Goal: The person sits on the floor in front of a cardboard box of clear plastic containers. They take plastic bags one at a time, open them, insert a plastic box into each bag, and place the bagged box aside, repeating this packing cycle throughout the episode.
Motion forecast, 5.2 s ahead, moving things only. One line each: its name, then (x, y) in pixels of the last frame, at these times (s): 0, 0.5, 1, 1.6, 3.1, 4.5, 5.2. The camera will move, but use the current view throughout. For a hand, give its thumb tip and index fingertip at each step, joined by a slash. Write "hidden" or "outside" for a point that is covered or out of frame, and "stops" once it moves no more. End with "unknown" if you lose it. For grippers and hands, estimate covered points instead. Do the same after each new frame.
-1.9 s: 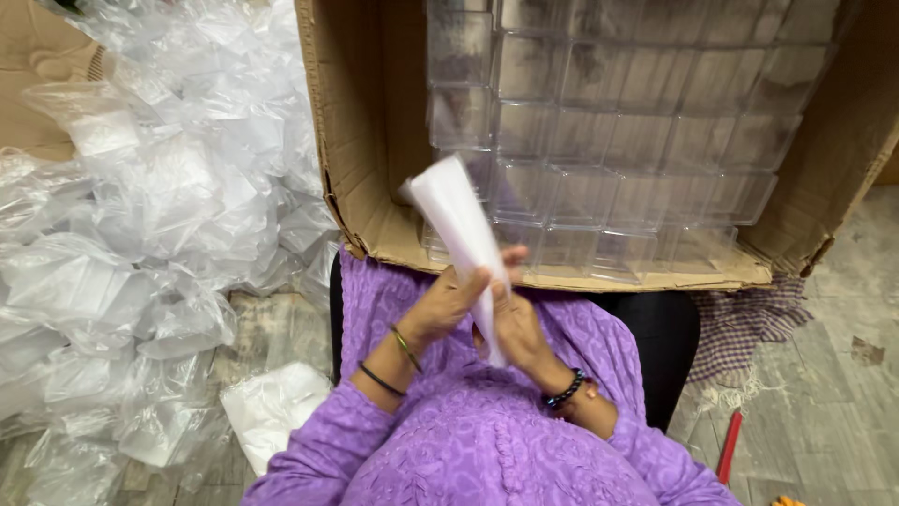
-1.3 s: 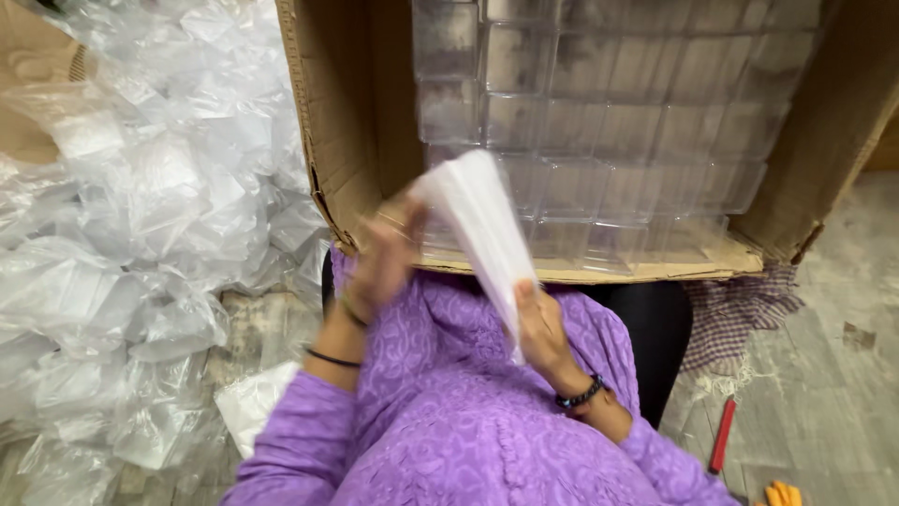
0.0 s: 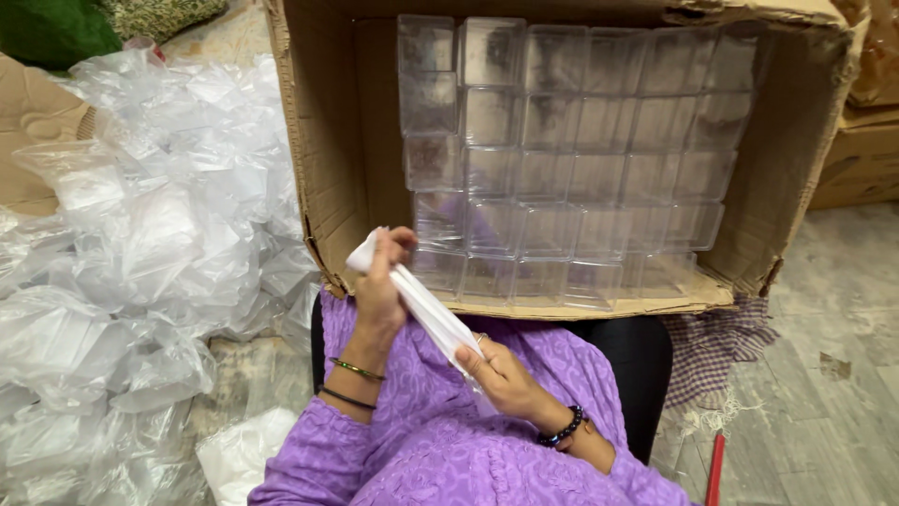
stack of white plastic bags: (426, 305) outside outside (699, 278) (456, 320) (438, 315) (385, 339)
left hand: (373, 236)/(392, 245) (338, 301)/(321, 270) (375, 303)/(380, 285) (452, 342)/(464, 326) (434, 273)/(450, 274) (424, 285)/(427, 277) (378, 315)/(375, 304)
right hand: (465, 360)/(450, 351) outside outside (703, 368)/(670, 370) (491, 333)/(487, 323) (460, 331)/(479, 299) (404, 316)/(407, 321)

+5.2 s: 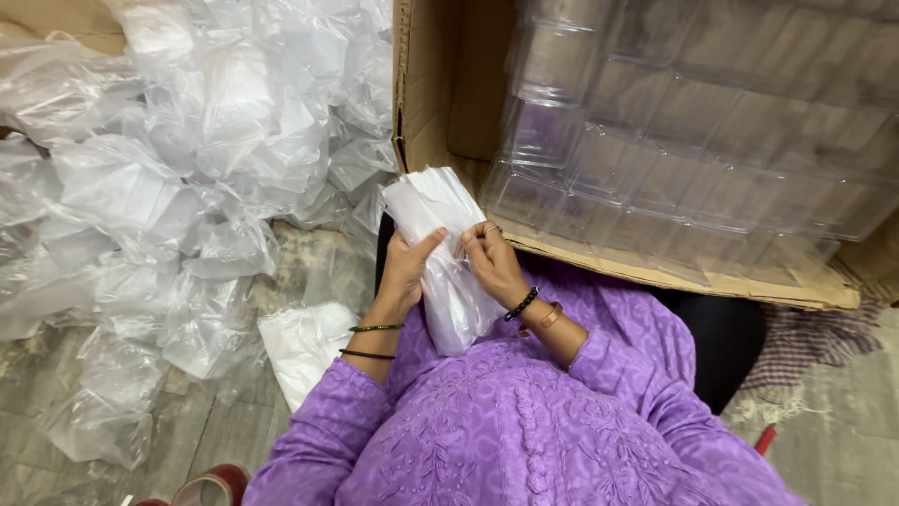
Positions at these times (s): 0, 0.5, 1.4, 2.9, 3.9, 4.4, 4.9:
stack of white plastic bags: (442, 256) (453, 227) (490, 230) (494, 298) (438, 269) (466, 253) (437, 292)
thin clear plastic bag: hidden hidden hidden (513, 304) (487, 297) (496, 231) (423, 251)
clear plastic container: (517, 201) (517, 201) (517, 201) (517, 201) (517, 201) (508, 208) (453, 236)
left hand: (442, 231)/(438, 217) (447, 209)/(441, 189) (492, 198)/(495, 187) (502, 275)/(498, 262) (458, 210)/(464, 207) (485, 168)/(477, 161) (432, 194)/(431, 205)
right hand: (466, 236)/(467, 241) (455, 248)/(490, 205) (521, 210)/(530, 203) (529, 267)/(526, 272) (539, 246)/(538, 237) (544, 208)/(547, 186) (518, 216)/(514, 223)

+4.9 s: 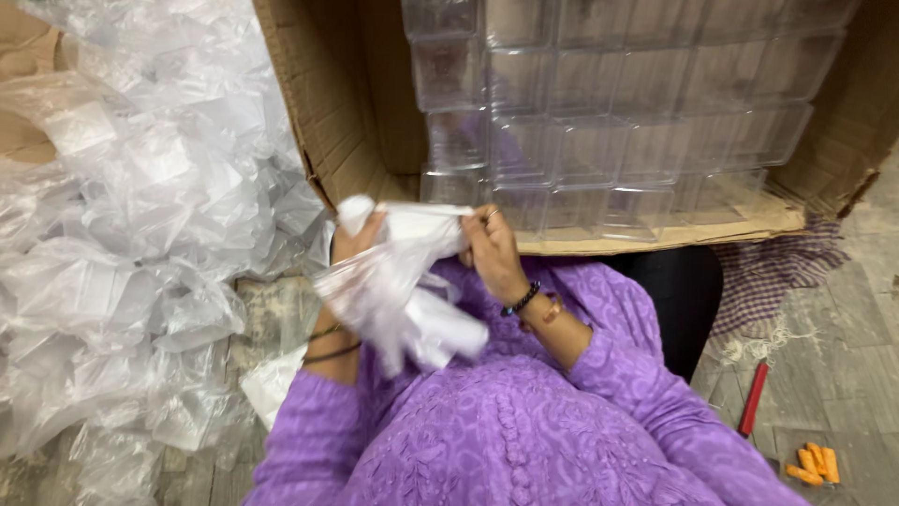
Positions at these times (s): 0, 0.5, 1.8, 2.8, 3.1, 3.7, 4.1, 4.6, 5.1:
stack of white plastic bags: (414, 309) (365, 363) (424, 241) (468, 275) (460, 267) (472, 304) (481, 295) (424, 301) (478, 242)
thin clear plastic bag: (386, 274) (408, 344) (263, 317) stops
thin clear plastic bag: hidden hidden hidden (482, 264) (406, 241) (469, 283) (489, 278) (466, 293) (475, 155)
clear plastic container: (407, 253) (414, 361) (264, 314) stops
left hand: (385, 217)/(389, 227) (372, 299)/(383, 308) (401, 216)/(407, 192) (463, 237)/(455, 220) (463, 232)/(452, 235) (480, 247)/(474, 248) (479, 241)/(482, 242) (441, 244)/(453, 240) (494, 146)/(489, 136)
right hand: (468, 218)/(467, 226) (407, 268)/(407, 267) (440, 259)/(458, 219) (495, 236)/(491, 229) (502, 240)/(509, 214) (503, 241)/(501, 244) (507, 239)/(506, 244) (552, 219)/(547, 218) (562, 141)/(561, 139)

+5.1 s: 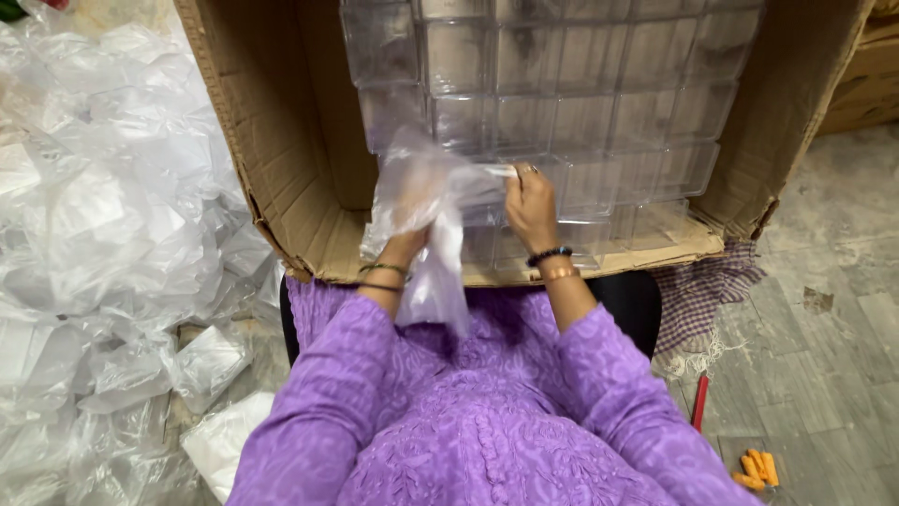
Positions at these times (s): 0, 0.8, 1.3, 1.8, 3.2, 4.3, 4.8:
stack of white plastic bags: (435, 274) (344, 400) (240, 397) (383, 302) (427, 300) (354, 406) (270, 341)
thin clear plastic bag: (428, 190) (395, 308) (177, 322) hidden hidden hidden hidden
thin clear plastic bag: hidden hidden hidden (376, 282) (427, 265) (423, 341) (248, 263)
clear plastic container: (464, 193) (397, 312) (172, 324) hidden hidden hidden hidden
clear plastic container: hidden hidden hidden hidden (466, 242) (431, 348) (253, 262)
left hand: (447, 181)/(441, 171) (340, 330)/(351, 299) (197, 318)/(187, 328) (371, 255)/(365, 228) (438, 220)/(433, 207) (365, 364)/(386, 348) (249, 266)/(243, 281)
right hand: (510, 175)/(509, 173) (409, 259)/(424, 260) (415, 276)/(432, 278) (393, 248)/(389, 238) (497, 231)/(493, 221) (401, 277)/(403, 273) (407, 284)/(411, 280)

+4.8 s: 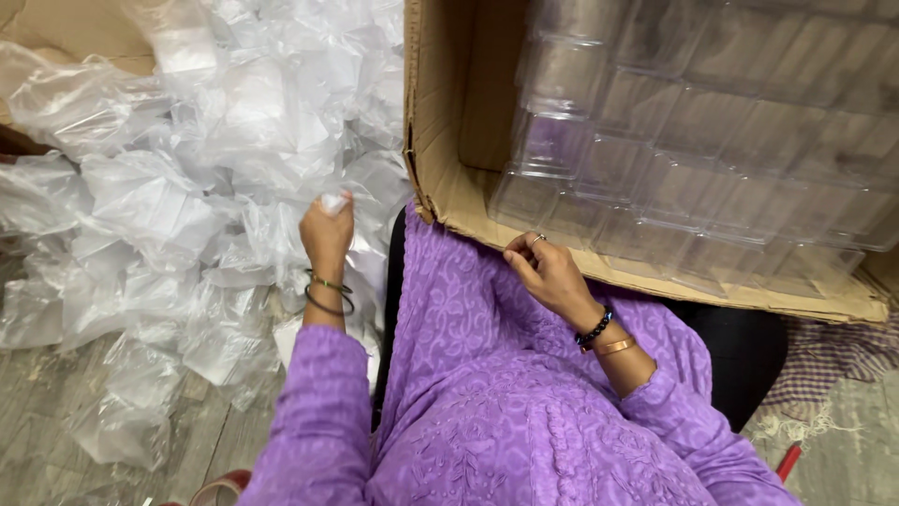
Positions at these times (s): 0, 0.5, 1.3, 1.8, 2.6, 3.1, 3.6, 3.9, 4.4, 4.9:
stack of white plastic bags: (358, 267) (481, 269) (516, 323) (577, 262) (479, 318) (307, 321) (362, 267) (507, 265) (532, 289) (458, 324)
thin clear plastic bag: (358, 190) (379, 186) stops
thin clear plastic bag: hidden (510, 266) (562, 314) (618, 186) (557, 301) (300, 226) (304, 235) (308, 244) stops
thin clear plastic bag: hidden hidden hidden hidden hidden hidden hidden hidden (560, 280) (524, 317)
clear plastic container: (362, 190) (381, 185) stops
clear plastic container: (674, 186) (674, 186) (674, 186) (646, 190) (543, 319) (306, 220) (305, 226) stops
clear plastic container: (737, 201) (737, 201) (737, 201) (737, 201) (737, 201) (722, 205) (587, 219) (572, 223) (592, 225) (592, 225)
left hand: (359, 192)/(349, 205) (494, 225)/(491, 206) (552, 259)/(551, 271) (622, 169)/(622, 159) (530, 257)/(545, 263) (297, 223)/(289, 223) (355, 207)/(357, 213) (507, 225)/(503, 227) (544, 241)/(532, 234) (495, 262)/(502, 268)
right hand: (506, 253)/(509, 250) (519, 229)/(513, 220) (624, 253)/(618, 256) (695, 183)/(701, 169) (592, 219)/(594, 216) (677, 189)/(759, 179) (566, 223)/(620, 190) (556, 214)/(592, 183) (567, 237)/(560, 236) (571, 278)/(564, 272)

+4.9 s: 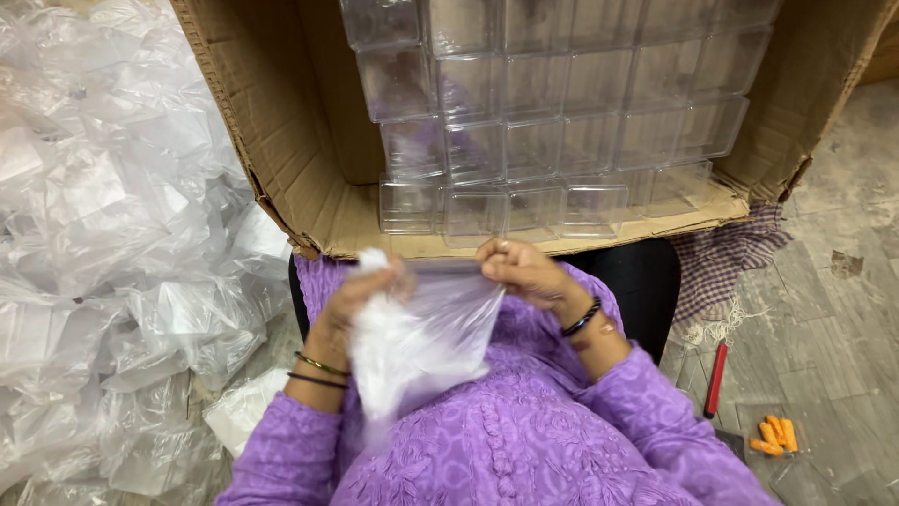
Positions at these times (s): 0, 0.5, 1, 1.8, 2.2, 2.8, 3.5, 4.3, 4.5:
stack of white plastic bags: (386, 344) (448, 269) (404, 328) (169, 283) (357, 291) (425, 305) (443, 315) (469, 286) (477, 283)
thin clear plastic bag: (442, 316) (455, 248) (373, 320) (118, 168) (116, 218) hidden hidden hidden hidden
thin clear plastic bag: hidden hidden hidden hidden hidden (405, 334) (414, 340) (483, 253) (499, 251)
clear plastic container: (475, 215) (476, 220) (363, 348) (117, 168) (116, 218) hidden hidden hidden hidden
left hand: (404, 273)/(414, 276) (448, 193)/(442, 190) (407, 265)/(410, 238) (106, 166)/(91, 169) (330, 230)/(324, 192) (423, 243)/(418, 254) (466, 235)/(456, 258) (490, 207)/(488, 199) (497, 199)/(491, 190)
right hand: (484, 262)/(478, 259) (514, 200)/(509, 200) (475, 220)/(473, 223) (427, 245)/(432, 247) (372, 250)/(370, 223) (457, 234)/(452, 236) (531, 240)/(509, 231) (549, 212)/(556, 194) (553, 198)/(552, 199)

